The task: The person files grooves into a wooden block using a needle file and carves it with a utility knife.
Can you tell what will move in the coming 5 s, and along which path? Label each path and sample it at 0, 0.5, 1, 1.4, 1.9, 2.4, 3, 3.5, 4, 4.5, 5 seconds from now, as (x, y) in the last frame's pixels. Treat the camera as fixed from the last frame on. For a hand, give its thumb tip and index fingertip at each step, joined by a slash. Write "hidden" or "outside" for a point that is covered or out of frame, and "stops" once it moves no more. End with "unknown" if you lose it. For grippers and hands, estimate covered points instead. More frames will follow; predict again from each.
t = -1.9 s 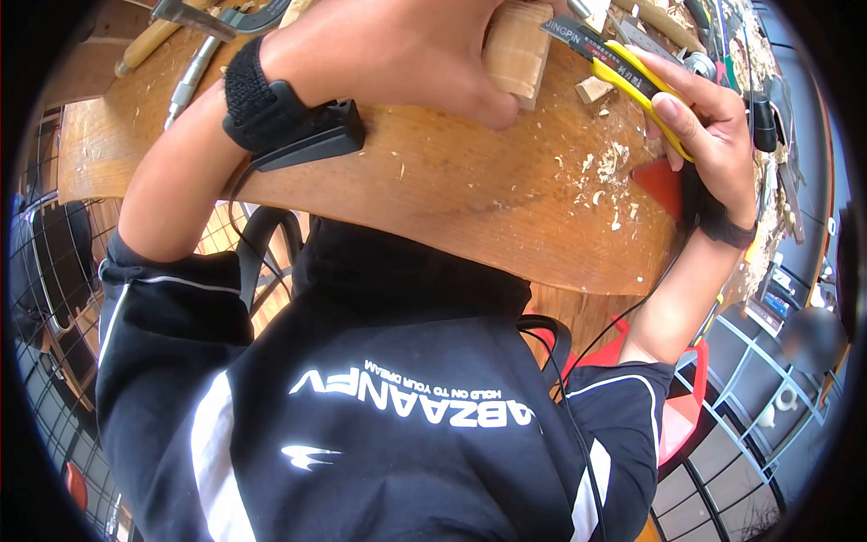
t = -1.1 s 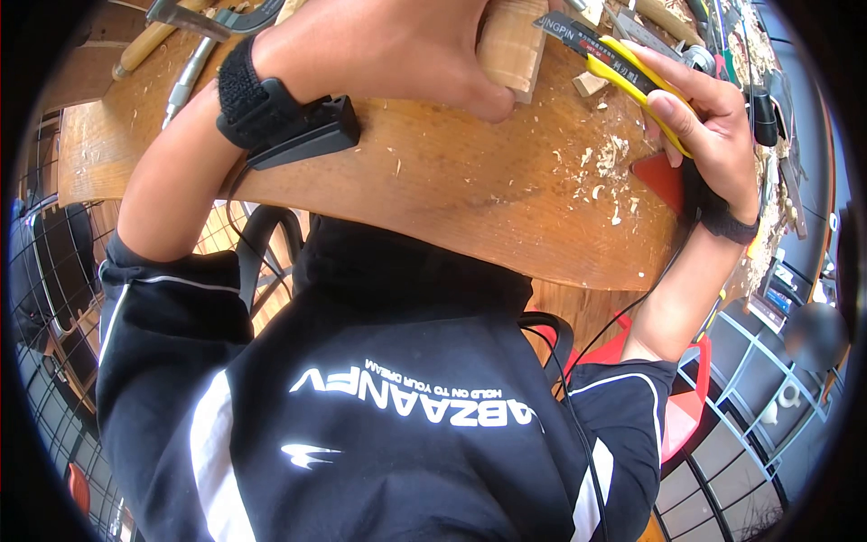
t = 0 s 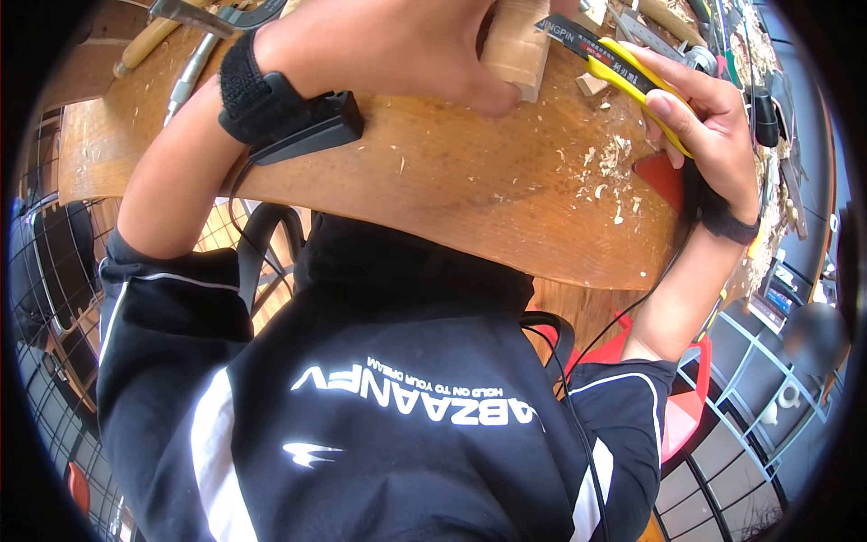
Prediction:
carved wooden block: (516, 43) (518, 44) (523, 40) (524, 40) (525, 33) (530, 25) (525, 27) (526, 29) (528, 32) stops
left hand: (510, 78)/(556, 4) (512, 75)/(583, 9) (514, 83)/(573, 8) (517, 82)/(577, 16) (519, 59)/outside (531, 69)/outside (520, 62)/outside (518, 65)/outside (522, 69)/outside (518, 71)/outside (501, 67)/(555, 9)

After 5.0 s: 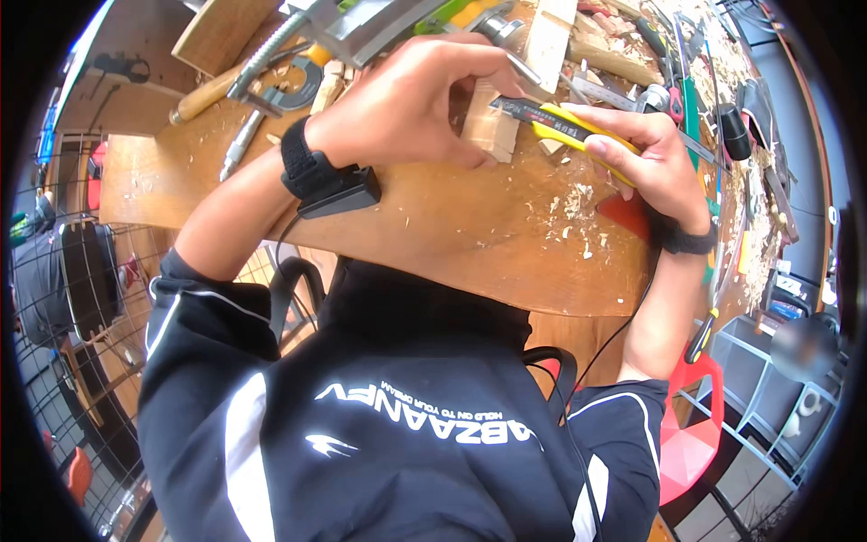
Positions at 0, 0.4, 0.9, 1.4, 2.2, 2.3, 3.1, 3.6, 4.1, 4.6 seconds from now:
yellow and black utility knife: (564, 127) (560, 137) (560, 137) (579, 108) (580, 111) (579, 111) (581, 118) (567, 127) stops
left hand: (473, 146)/(508, 95) (474, 159)/(499, 104) (473, 151)/(506, 99) (481, 142)/(520, 62) (477, 148)/(529, 43) (473, 148)/(530, 42) (467, 143)/(500, 63) (467, 137)/(512, 64) (470, 142)/(513, 78) (471, 150)/(505, 90)
right hand: (590, 144)/(568, 109) (585, 153)/(563, 124) (586, 155)/(563, 122) (602, 130)/(584, 90) (612, 116)/(593, 99) (605, 122)/(589, 101) (610, 120)/(590, 98) (587, 152)/(568, 101) stops

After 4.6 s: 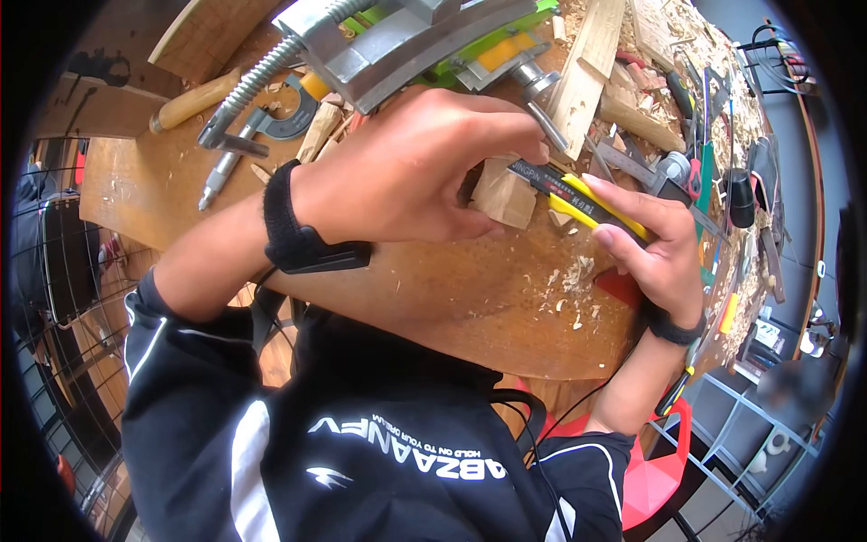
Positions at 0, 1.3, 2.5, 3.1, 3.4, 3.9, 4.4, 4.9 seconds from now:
carved wooden block: (507, 191) (508, 186) (504, 200) (500, 209) (499, 216) (503, 205) (500, 200) (505, 184)
yellow and black utility knife: (581, 203) (582, 202) (575, 215) (571, 220) (573, 227) (574, 220) (566, 226) (587, 204)
left hand: (480, 218)/(530, 157) (480, 212)/(536, 154) (470, 219)/(524, 170) (466, 220)/(527, 176) (464, 228)/(530, 184) (468, 224)/(517, 177) (468, 220)/(506, 185) (481, 205)/(535, 155)
right hand: (599, 232)/(588, 178) (599, 233)/(588, 180) (594, 246)/(581, 194) (593, 250)/(577, 199) (594, 253)/(575, 204) (591, 249)/(576, 196) (588, 253)/(570, 203) (606, 237)/(597, 184)

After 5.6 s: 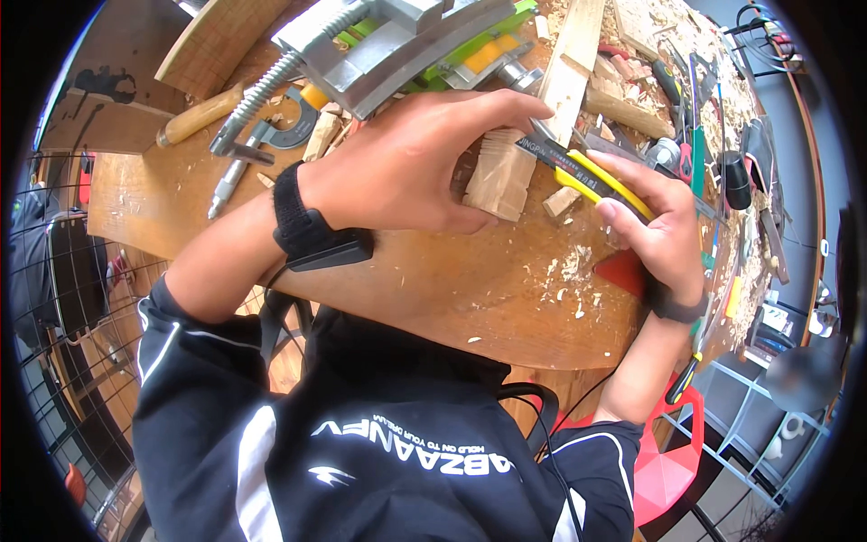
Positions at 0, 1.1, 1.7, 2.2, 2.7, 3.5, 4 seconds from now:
carved wooden block: (501, 175) (495, 180) (495, 191) (496, 192) (498, 184) stops
yellow and black utility knife: (587, 178) (573, 188) (573, 199) (576, 201) (578, 185) stops
left hand: (479, 200)/(546, 113) (473, 196)/(527, 144) (466, 211)/(519, 159) (474, 215)/(523, 161) (493, 211)/(535, 148) (489, 208)/(548, 145) (486, 209)/(542, 144)
right hand: (601, 209)/(594, 157) (594, 218)/(579, 166) (594, 229)/(579, 177) (595, 234)/(578, 182) (593, 222)/(583, 170) (590, 218)/(581, 165) (596, 215)/(580, 169)

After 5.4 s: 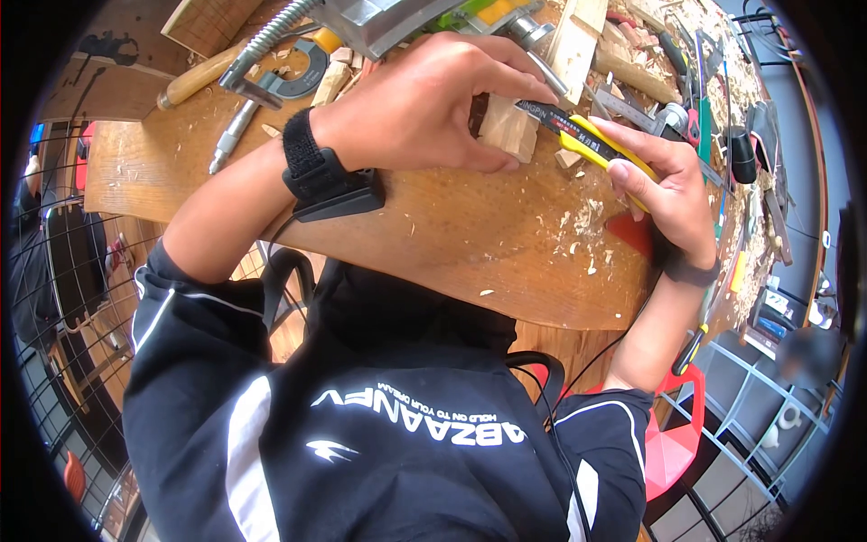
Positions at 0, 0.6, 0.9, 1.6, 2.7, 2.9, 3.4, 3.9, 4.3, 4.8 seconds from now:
carved wooden block: (509, 129) (510, 127) (511, 125) (510, 129) (510, 132) (509, 131) (511, 139) (510, 138) (509, 142) (507, 148)
yellow and black utility knife: (587, 141) (583, 140) (588, 135) (584, 141) (585, 149) (586, 150) (584, 157) (585, 154) (582, 155) (582, 163)
left hand: (497, 155)/(551, 102) (497, 149)/(546, 102) (496, 151)/(550, 93) (500, 154)/(549, 103) (499, 158)/(546, 109) (499, 160)/(542, 109) (494, 159)/(550, 115) (494, 157)/(549, 112) (494, 163)/(555, 122) (485, 166)/(556, 132)
right hand: (609, 167)/(592, 122) (607, 166)/(591, 120) (611, 162)/(598, 117) (608, 171)/(592, 123) (607, 177)/(592, 133) (608, 177)/(591, 132) (609, 187)/(592, 140) (610, 182)/(591, 138) (607, 183)/(588, 137) (608, 190)/(589, 147)

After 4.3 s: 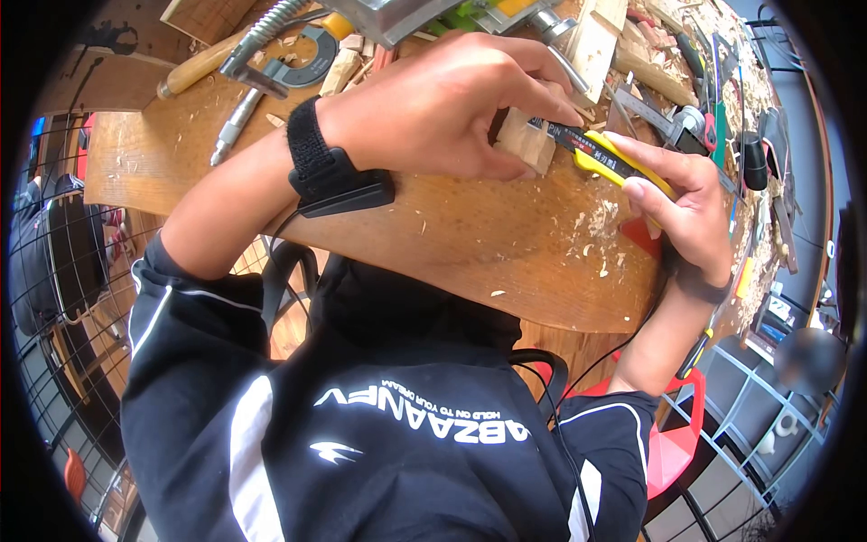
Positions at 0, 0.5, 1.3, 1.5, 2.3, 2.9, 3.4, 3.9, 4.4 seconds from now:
carved wooden block: (528, 140) (526, 146) (526, 160) (525, 161) (532, 143) stops
yellow and black utility knife: (601, 156) (600, 164) (599, 179) (598, 179) (604, 165) stops
left hand: (512, 160)/(577, 121) (502, 163)/(578, 132) (495, 175)/(574, 152) (495, 175)/(574, 152) (511, 167)/(573, 130) (518, 163)/(572, 126) (513, 165)/(572, 138) stops
right hand: (626, 186)/(608, 138) (626, 193)/(608, 148) (625, 204)/(604, 159) (624, 204)/(604, 160) (626, 191)/(609, 143) (630, 190)/(612, 143) (631, 198)/(611, 153) stops

